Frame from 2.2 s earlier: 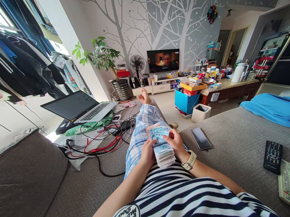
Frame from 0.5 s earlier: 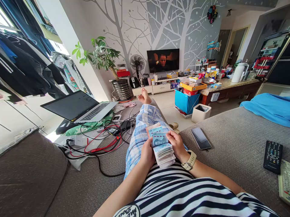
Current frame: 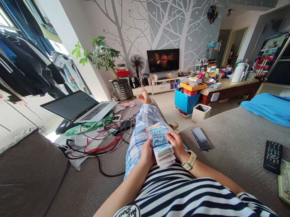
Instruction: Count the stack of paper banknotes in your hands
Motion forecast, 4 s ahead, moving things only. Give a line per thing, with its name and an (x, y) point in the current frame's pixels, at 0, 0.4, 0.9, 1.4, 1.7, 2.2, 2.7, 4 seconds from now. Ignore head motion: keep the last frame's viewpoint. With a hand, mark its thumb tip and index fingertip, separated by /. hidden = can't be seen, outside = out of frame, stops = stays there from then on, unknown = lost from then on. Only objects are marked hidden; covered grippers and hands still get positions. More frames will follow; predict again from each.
right hand: (167, 135)/(166, 140) (168, 133)/(165, 141) (162, 139)/(167, 135) (164, 136)/(169, 141) (164, 136)/(168, 142) (166, 136)/(167, 142) (167, 135)/(165, 145) (158, 143)/(163, 129)

